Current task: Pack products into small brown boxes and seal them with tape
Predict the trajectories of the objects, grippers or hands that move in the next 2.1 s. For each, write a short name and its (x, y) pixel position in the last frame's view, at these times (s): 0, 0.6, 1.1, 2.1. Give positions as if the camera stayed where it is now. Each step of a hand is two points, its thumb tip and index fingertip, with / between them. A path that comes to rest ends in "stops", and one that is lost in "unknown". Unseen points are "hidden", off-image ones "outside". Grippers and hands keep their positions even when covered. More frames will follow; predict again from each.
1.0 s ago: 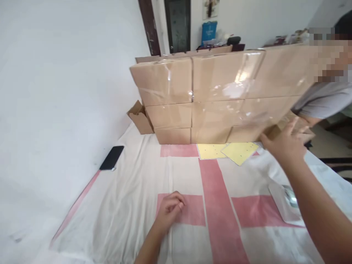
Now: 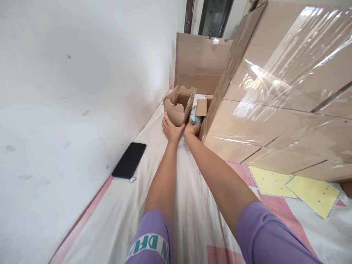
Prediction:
small brown box with printed flaps: (179, 106) (181, 104) (165, 189) outside
colorful tissue pack: (194, 117) (193, 113) (192, 184) outside
left hand: (184, 124)/(165, 113) (184, 123)/(165, 111) (171, 206)/(118, 194) outside/(238, 245)
right hand: (185, 117)/(186, 114) (187, 123)/(184, 124) (179, 210)/(184, 221) outside

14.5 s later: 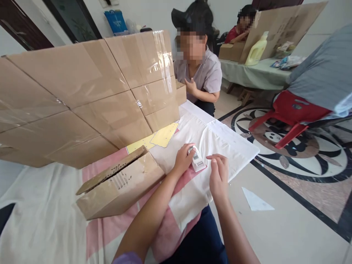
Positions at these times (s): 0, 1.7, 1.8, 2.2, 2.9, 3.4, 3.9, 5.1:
left hand: (193, 149)/(196, 145) (201, 169)/(196, 145) (201, 169)/(195, 144) (201, 169)/(196, 146) (203, 170)/(196, 145) (203, 171)/(196, 145) (202, 170)/(196, 146) (200, 174)/(201, 149)

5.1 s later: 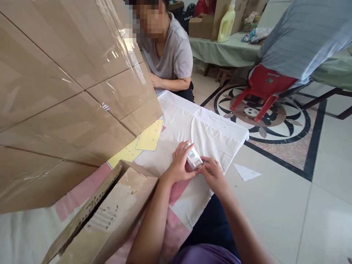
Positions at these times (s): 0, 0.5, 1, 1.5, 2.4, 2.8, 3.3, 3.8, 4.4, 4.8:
left hand: (199, 170)/(194, 144) (198, 163)/(192, 144) (196, 164)/(193, 145) (196, 164)/(193, 145) (196, 164)/(195, 146) (195, 165)/(194, 147) (196, 163)/(191, 143) (196, 164)/(189, 142) (196, 164)/(189, 143) (198, 161)/(192, 143)

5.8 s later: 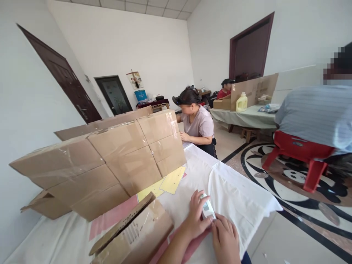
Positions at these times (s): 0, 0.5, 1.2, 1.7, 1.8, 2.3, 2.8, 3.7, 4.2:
white tape dispenser: (207, 209) (206, 207) (208, 213) (207, 212) (206, 211) (205, 207) (206, 211) (207, 215) (206, 226)
left hand: (212, 220)/(211, 200) (212, 219)/(211, 218) (215, 223)/(212, 219) (212, 220)/(211, 219) (213, 221)/(211, 220) (213, 217)/(212, 218) (213, 216)/(214, 211) (210, 215)/(212, 211) (210, 220)/(212, 219)
right hand: (214, 223)/(210, 224) (214, 224)/(213, 222) (215, 224)/(212, 219) (214, 224)/(211, 223) (214, 224)/(211, 222) (215, 225)/(212, 220) (213, 219)/(213, 225) (213, 226)/(212, 232) (214, 232)/(212, 233)

